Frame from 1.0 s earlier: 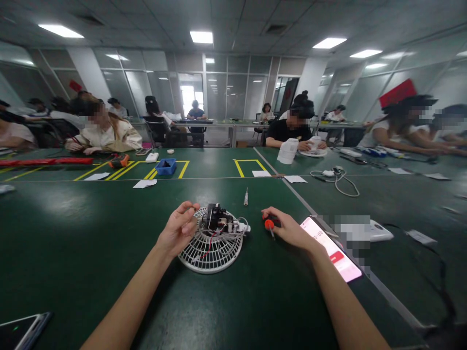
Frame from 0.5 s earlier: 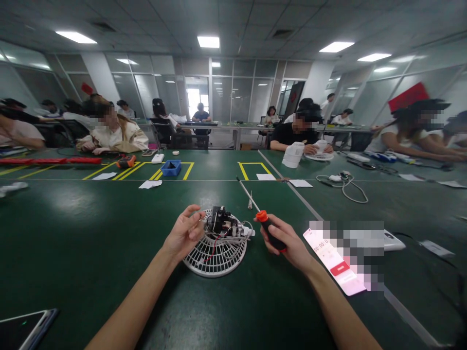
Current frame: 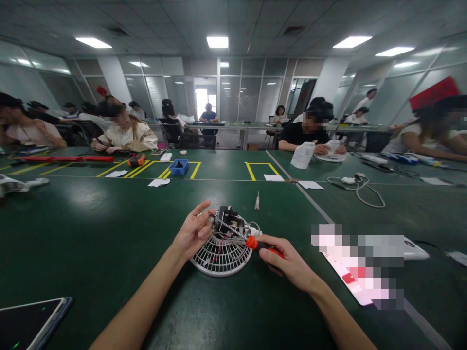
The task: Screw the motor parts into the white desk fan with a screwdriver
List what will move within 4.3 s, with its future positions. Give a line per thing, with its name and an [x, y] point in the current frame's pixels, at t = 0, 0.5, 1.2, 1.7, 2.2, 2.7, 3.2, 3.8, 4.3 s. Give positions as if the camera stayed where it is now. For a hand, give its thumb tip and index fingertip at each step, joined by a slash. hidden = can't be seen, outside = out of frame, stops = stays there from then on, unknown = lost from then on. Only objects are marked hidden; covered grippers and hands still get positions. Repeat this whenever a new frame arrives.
red and black screwdriver: [252, 242] [252, 242] [251, 237] [257, 231] [279, 232] [272, 238] [274, 238] [284, 236] [283, 237]
left hand: [208, 214]/[209, 204] [208, 213]/[209, 201] [212, 210]/[209, 206] [217, 213]/[214, 211] [228, 223]/[221, 204] [231, 227]/[232, 226] [228, 230]/[225, 213] [234, 223]/[226, 206] [237, 228]/[229, 209]
right hand: [258, 250]/[247, 243] [257, 249]/[247, 242] [254, 248]/[249, 232] [264, 234]/[267, 236] [288, 228]/[288, 238] [278, 232]/[279, 243] [281, 231]/[283, 244] [292, 224]/[303, 243] [291, 226]/[301, 243]

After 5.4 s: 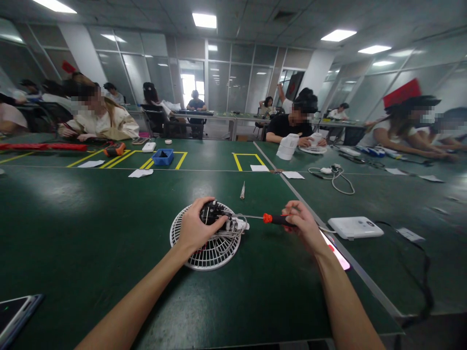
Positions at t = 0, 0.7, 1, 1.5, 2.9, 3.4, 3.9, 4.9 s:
left hand: [225, 216]/[215, 200] [226, 216]/[217, 201] [228, 217]/[216, 201] [227, 215]/[216, 201] [226, 216]/[216, 200] [226, 216]/[216, 200] [226, 217]/[218, 191] [226, 218]/[222, 195]
right hand: [285, 216]/[288, 207] [282, 208]/[284, 208] [284, 215]/[288, 208] [290, 210]/[289, 208] [283, 207]/[287, 205] [284, 206]/[287, 203] [285, 211]/[290, 203] [286, 214]/[290, 203]

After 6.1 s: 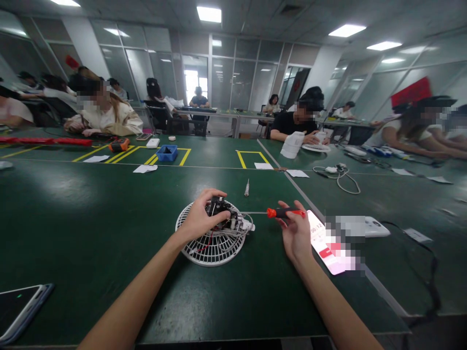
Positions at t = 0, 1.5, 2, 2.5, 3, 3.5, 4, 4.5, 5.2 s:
left hand: [228, 212]/[226, 197] [221, 206]/[222, 195] [214, 205]/[216, 194] [209, 203]/[212, 195] [227, 213]/[220, 188] [223, 212]/[220, 189] stops
right hand: [287, 208]/[295, 202] [283, 205]/[289, 212] [283, 205]/[289, 212] [283, 205]/[289, 213] [283, 204]/[289, 217] [282, 204]/[288, 215] [284, 204]/[288, 211] [283, 203]/[287, 207] [278, 208]/[283, 206]

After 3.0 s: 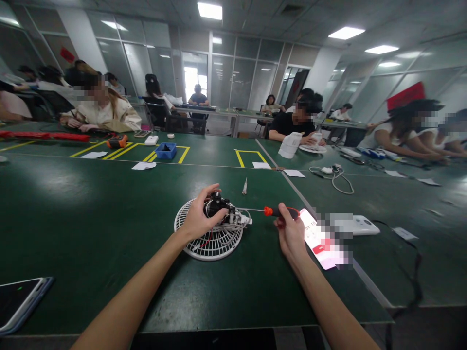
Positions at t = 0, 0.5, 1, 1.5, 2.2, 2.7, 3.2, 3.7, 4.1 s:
right hand: [279, 202]/[285, 215] [279, 203]/[284, 214] [281, 202]/[284, 209] [279, 202]/[283, 206] [274, 206]/[280, 205] [274, 203]/[274, 208] [277, 210]/[282, 201] [275, 206]/[281, 204] [272, 204]/[275, 208]

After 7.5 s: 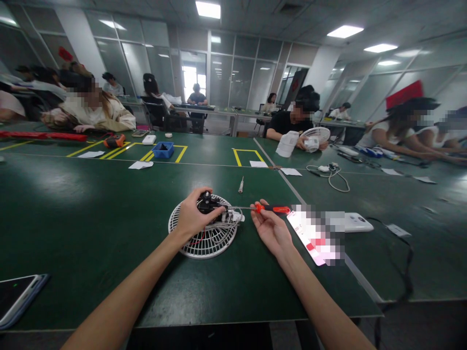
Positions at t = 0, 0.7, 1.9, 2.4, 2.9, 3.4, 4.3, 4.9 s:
right hand: [259, 207]/[265, 201] [258, 204]/[258, 209] [262, 204]/[264, 201] [262, 204]/[263, 204] [263, 209]/[268, 199] [263, 205]/[266, 202] [270, 203]/[272, 199] [269, 202]/[268, 199]

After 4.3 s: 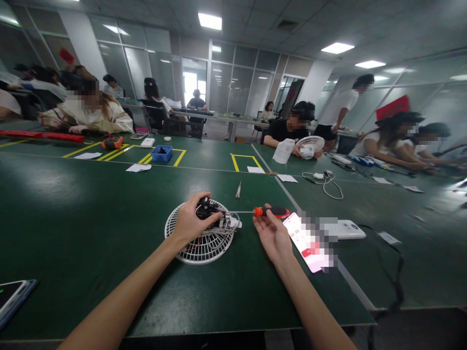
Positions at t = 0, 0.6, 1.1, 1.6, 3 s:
red and black screwdriver: [258, 212] [257, 216] [258, 215] [258, 213] [264, 232]
right hand: [267, 210]/[269, 206] [266, 209]/[266, 206] [267, 208]/[268, 207] [264, 213]/[270, 207] [248, 218]/[254, 210]

